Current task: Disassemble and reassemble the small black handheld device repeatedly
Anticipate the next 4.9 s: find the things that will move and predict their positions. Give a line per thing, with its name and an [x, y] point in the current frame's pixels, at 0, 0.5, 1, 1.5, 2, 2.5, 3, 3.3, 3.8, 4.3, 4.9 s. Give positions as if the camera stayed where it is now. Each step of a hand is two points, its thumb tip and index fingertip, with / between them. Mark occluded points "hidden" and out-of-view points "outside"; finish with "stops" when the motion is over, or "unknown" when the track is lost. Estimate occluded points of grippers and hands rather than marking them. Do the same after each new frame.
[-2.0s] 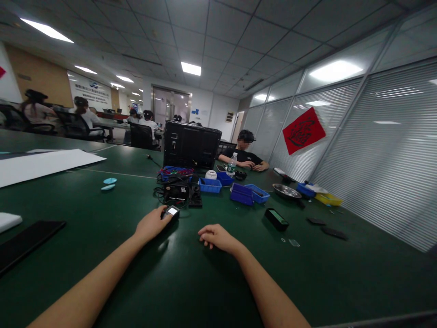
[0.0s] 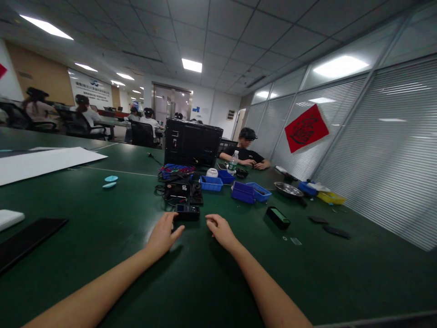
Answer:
black handheld device casing: [186, 213] [195, 219] [213, 218] [239, 217] [238, 202] [202, 233] stops
green circuit board module with display: hidden hidden hidden hidden [240, 219] [240, 219] [241, 218] [240, 215] [237, 217] [230, 221] [233, 219]
left hand: [180, 226]/[177, 213] [185, 225]/[190, 210] [189, 225]/[191, 211] [188, 228]/[192, 216] [188, 229]/[192, 216] [193, 240]/[200, 221] [195, 242]/[200, 221] [194, 242]/[200, 221] [194, 242]/[198, 220] [194, 243]/[198, 220] [194, 240]/[197, 223]
right hand: [208, 223]/[204, 219] [209, 223]/[209, 209] [216, 228]/[219, 210] [236, 224]/[244, 212] [236, 206]/[241, 199] [214, 222]/[213, 234] [240, 212]/[246, 217] [238, 218]/[244, 216] [236, 216]/[242, 218] [230, 220]/[234, 213] [236, 223]/[237, 216]

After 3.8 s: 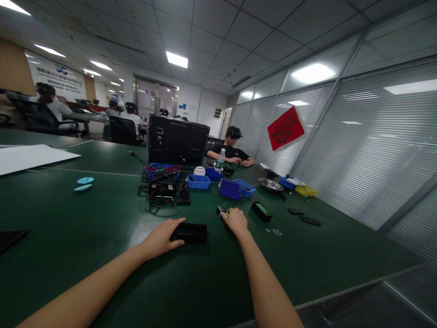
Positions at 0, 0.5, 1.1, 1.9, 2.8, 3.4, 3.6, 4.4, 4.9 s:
black handheld device casing: [189, 233] [189, 233] [190, 233] [188, 228] [189, 226] [187, 226] [186, 231] [192, 222] [220, 211]
green circuit board module with display: [224, 213] [217, 217] [220, 215] [205, 204] [187, 217] [187, 221] [185, 224] [192, 217] [219, 207]
left hand: [182, 242]/[185, 219] [181, 242]/[185, 219] [181, 240]/[184, 223] [178, 237]/[181, 220] [178, 238]/[181, 220] [175, 230]/[177, 214] [172, 221]/[172, 215] [185, 233]/[183, 214] [186, 234]/[186, 218]
right hand: [223, 212]/[229, 214] [217, 217]/[221, 209] [223, 220]/[225, 212] [211, 213]/[210, 204] [196, 228]/[193, 217] [197, 228]/[195, 222] [195, 223]/[194, 229] [190, 227]/[193, 221] [219, 216]/[223, 209]

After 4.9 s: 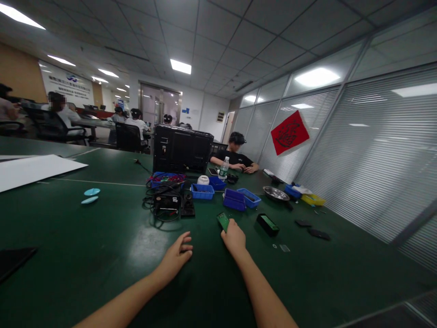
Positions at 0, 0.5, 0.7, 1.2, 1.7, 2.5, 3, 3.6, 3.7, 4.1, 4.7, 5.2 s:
black handheld device casing: [225, 225] [217, 226] [211, 226] [204, 232] [181, 236] [141, 233] [93, 220] [113, 224] [122, 226] [152, 232] [196, 232] [198, 233]
green circuit board module with display: [224, 222] [213, 226] hidden hidden hidden hidden hidden hidden hidden hidden hidden hidden
left hand: [190, 252]/[190, 233] [190, 251]/[190, 234] [190, 250]/[189, 234] [180, 238]/[179, 229] [185, 246]/[179, 223] [140, 242]/[134, 220] [102, 223]/[78, 212] [115, 230]/[107, 222] [123, 233]/[117, 224] [151, 241]/[147, 226] [197, 257]/[195, 228] [194, 253]/[200, 232]
right hand: [224, 231]/[227, 223] [219, 233]/[223, 219] [215, 234]/[214, 220] [213, 225]/[213, 220] [189, 243]/[186, 237] [200, 239]/[196, 238] [200, 240]/[196, 239] [199, 240]/[196, 239] [199, 240]/[195, 239] [198, 242]/[193, 241] [202, 232]/[201, 224] [197, 237]/[196, 223]

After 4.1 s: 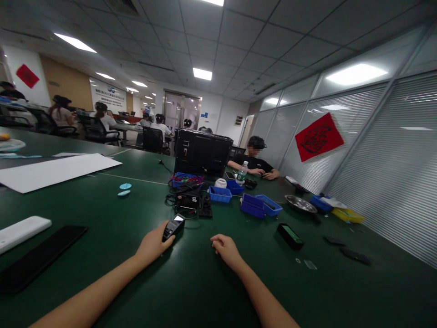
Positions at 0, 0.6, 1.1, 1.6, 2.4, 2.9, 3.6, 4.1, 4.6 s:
black handheld device casing: [173, 228] [213, 233] [216, 235] [220, 234] [238, 230] [245, 230] [219, 240] [215, 241] [215, 242]
left hand: [173, 236]/[169, 221] [214, 258]/[213, 230] [211, 253]/[218, 234] [226, 267]/[238, 260] [199, 231]/[193, 238] [200, 233]/[194, 239] [203, 239]/[210, 223] [207, 250]/[211, 229] [207, 250]/[211, 234]
right hand: [215, 243]/[210, 241] [219, 234]/[218, 226] [215, 238]/[214, 224] [201, 252]/[203, 254] [236, 236]/[241, 221] [243, 234]/[253, 222] [228, 230]/[224, 235] [252, 224]/[250, 230] [247, 233]/[252, 231]

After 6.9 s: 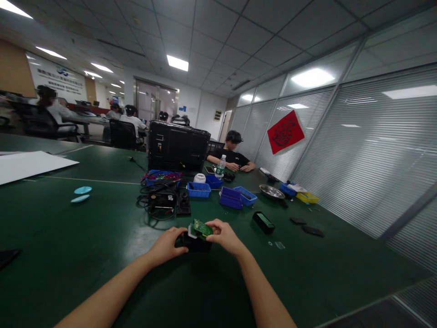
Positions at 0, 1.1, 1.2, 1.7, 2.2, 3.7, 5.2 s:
black handheld device casing: [195, 242] [194, 237] [200, 233] [207, 228] [204, 230] [183, 236] [79, 220]
left hand: [186, 250]/[189, 233] [182, 242]/[184, 224] [182, 240]/[183, 224] [182, 240]/[185, 228] [182, 240]/[185, 229] [184, 245]/[183, 223] [77, 215]/[68, 215]
right hand: [207, 239]/[205, 226] [199, 245]/[203, 233] [203, 239]/[208, 230] [209, 233]/[213, 225] [209, 237]/[209, 225] [196, 238]/[196, 229] [203, 233]/[201, 228]

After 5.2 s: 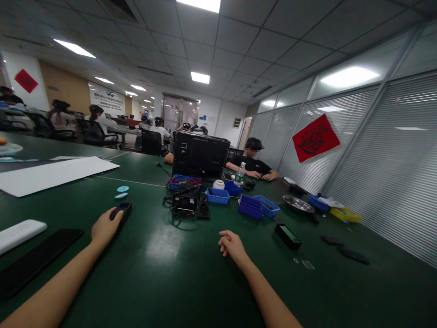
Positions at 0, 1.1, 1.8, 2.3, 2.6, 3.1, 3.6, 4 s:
black handheld device casing: [121, 213] [199, 239] [217, 236] [241, 231] [241, 231] [247, 217] [215, 248] [217, 247]
left hand: [120, 209]/[114, 209] [203, 238]/[195, 222] [198, 237]/[202, 233] [199, 239]/[202, 233] [200, 241]/[202, 234] [200, 241]/[203, 234] [206, 255]/[212, 235] [208, 256]/[214, 240]
right hand: [222, 239]/[219, 234] [222, 243]/[218, 235] [219, 245]/[222, 235] [239, 235]/[248, 224] [238, 238]/[247, 224] [247, 222]/[254, 213] [222, 236]/[220, 244] [245, 226]/[247, 226]

